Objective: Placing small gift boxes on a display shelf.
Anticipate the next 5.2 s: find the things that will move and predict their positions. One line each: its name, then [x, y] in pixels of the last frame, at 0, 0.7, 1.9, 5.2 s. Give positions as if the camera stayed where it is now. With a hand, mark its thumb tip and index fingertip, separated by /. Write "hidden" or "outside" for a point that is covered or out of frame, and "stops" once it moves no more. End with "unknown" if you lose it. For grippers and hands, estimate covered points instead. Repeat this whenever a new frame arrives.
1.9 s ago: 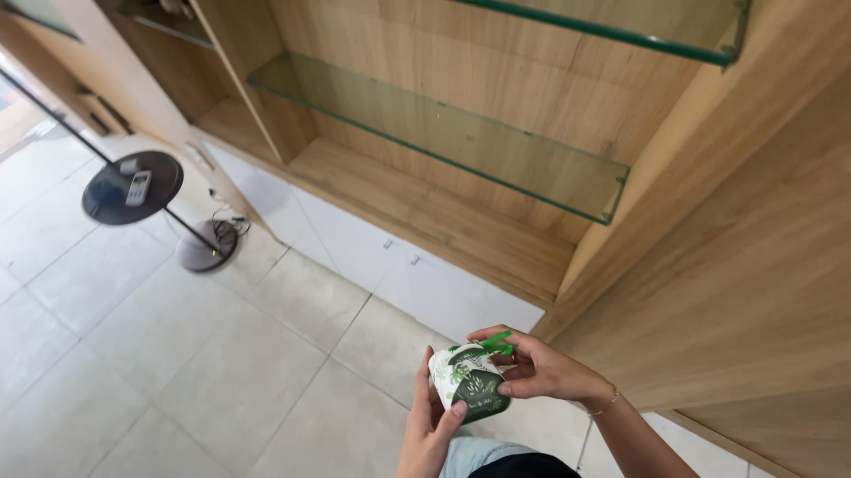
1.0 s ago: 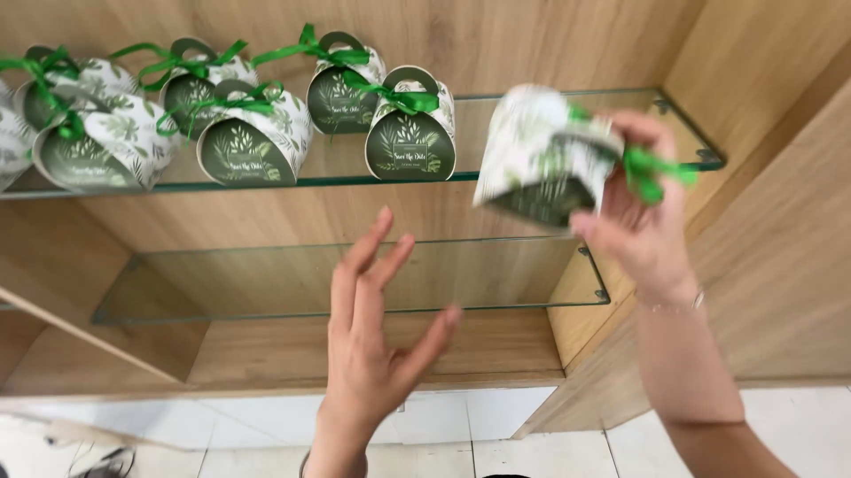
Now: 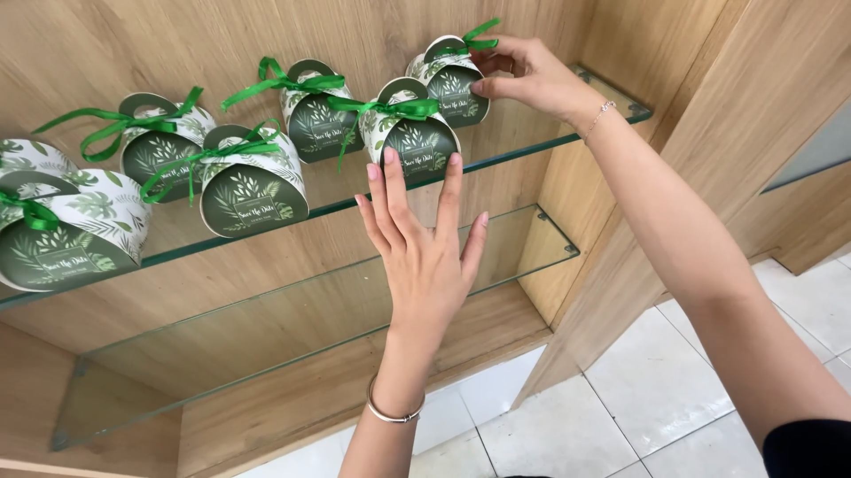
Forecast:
left hand: [482, 213]/[458, 160] [478, 261]/[456, 210] outside outside
right hand: [480, 90]/[464, 55] [548, 72]/[550, 38] outside unknown

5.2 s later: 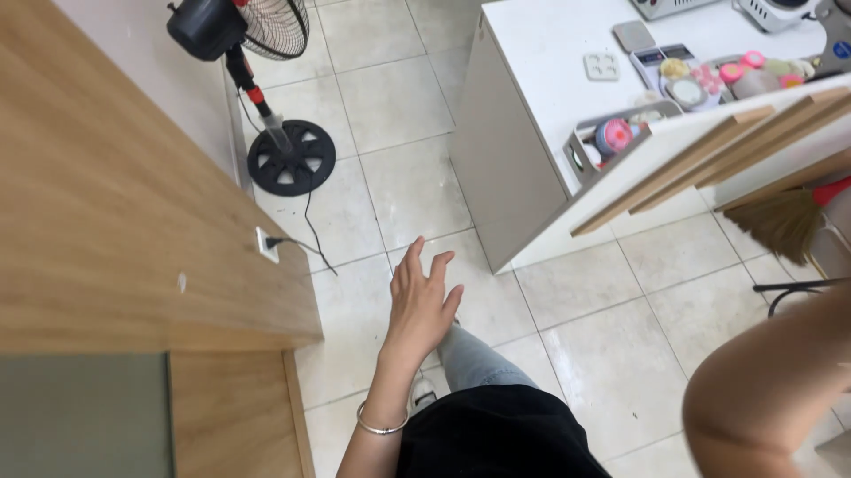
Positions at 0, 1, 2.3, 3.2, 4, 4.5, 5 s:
left hand: [462, 288]/[449, 253] [411, 4]/outside outside outside outside outside outside

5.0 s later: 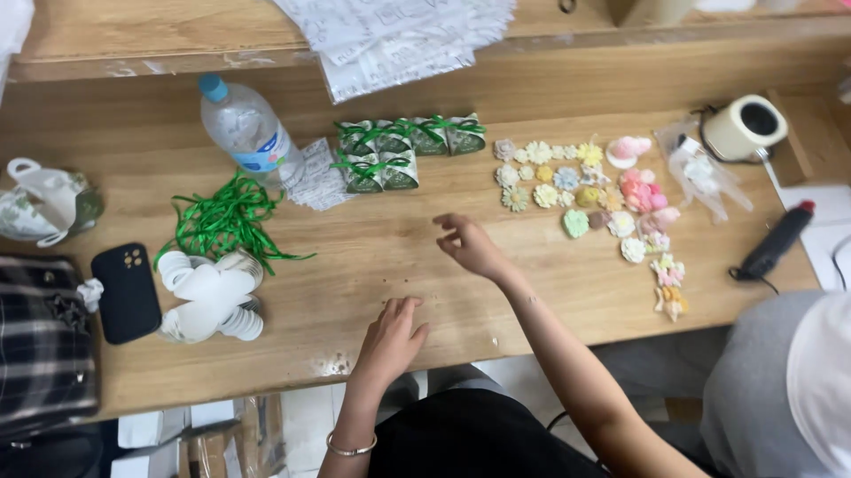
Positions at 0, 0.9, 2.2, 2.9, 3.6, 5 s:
green and white gift box with ribbon: [399, 170] [422, 211] [374, 435] outside outside outside
left hand: [428, 327]/[417, 303] [443, 326]/[417, 305] outside/[334, 462] outside outside outside
right hand: [441, 241]/[436, 220] [430, 188]/[432, 184] [409, 440]/[347, 408] outside outside outside

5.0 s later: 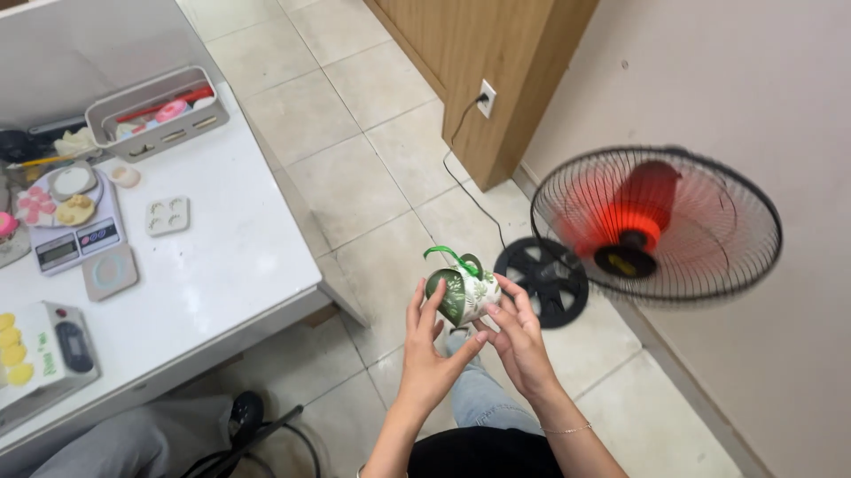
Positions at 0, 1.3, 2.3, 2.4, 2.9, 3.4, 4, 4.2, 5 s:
green and white gift box with ribbon: [461, 293] outside outside outside outside outside outside outside outside
left hand: [483, 335]/[441, 279] outside outside outside outside outside outside outside outside
right hand: [495, 305]/[494, 277] outside outside outside outside outside outside outside outside

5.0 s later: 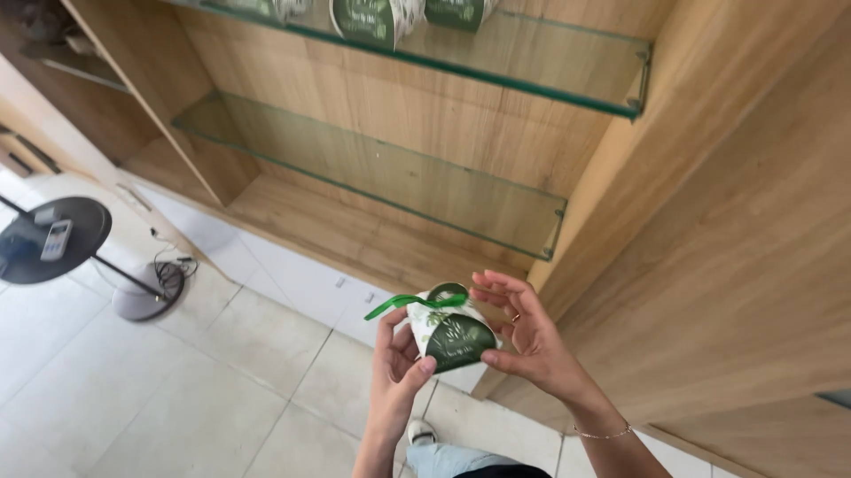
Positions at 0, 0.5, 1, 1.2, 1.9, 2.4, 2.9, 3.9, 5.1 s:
green and white gift box with ribbon: [452, 332] [497, 199] [585, 61] [566, 77] [572, 76] [561, 74] hidden hidden hidden
left hand: [435, 358]/[414, 307] [430, 194]/[431, 127] [435, 154]/[450, 91] [427, 145]/[439, 95] [423, 179]/[442, 131] [417, 299]/[435, 287] [513, 436]/[529, 434] outside outside
right hand: [482, 353]/[491, 276] [477, 219]/[507, 111] [523, 73]/outside [517, 77]/outside [516, 81]/outside [471, 313]/[487, 299] [526, 462]/[541, 460] outside outside

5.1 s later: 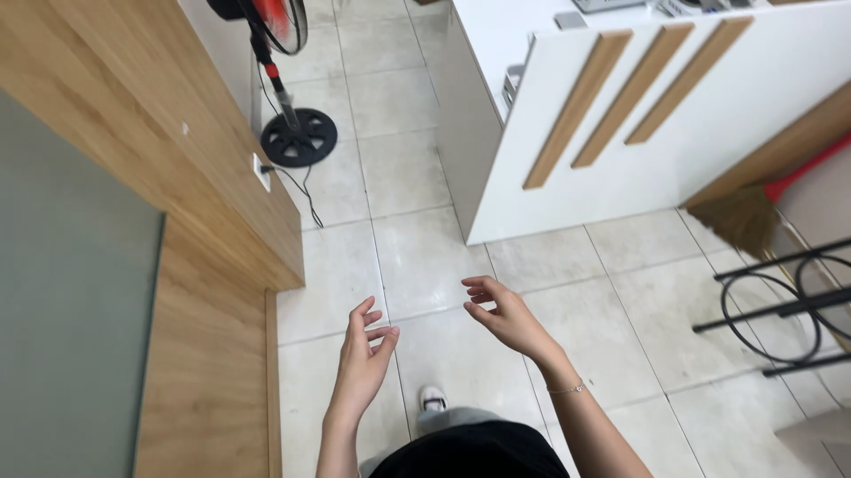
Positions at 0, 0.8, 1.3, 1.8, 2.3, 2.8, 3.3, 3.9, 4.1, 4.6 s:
left hand: [395, 328]/[371, 298] [334, 80]/[328, 68] [346, 12]/[342, 4] outside outside outside outside outside outside outside
right hand: [466, 302]/[463, 283] [393, 78]/[397, 74] [391, 6]/[394, 6] outside outside outside outside outside outside outside

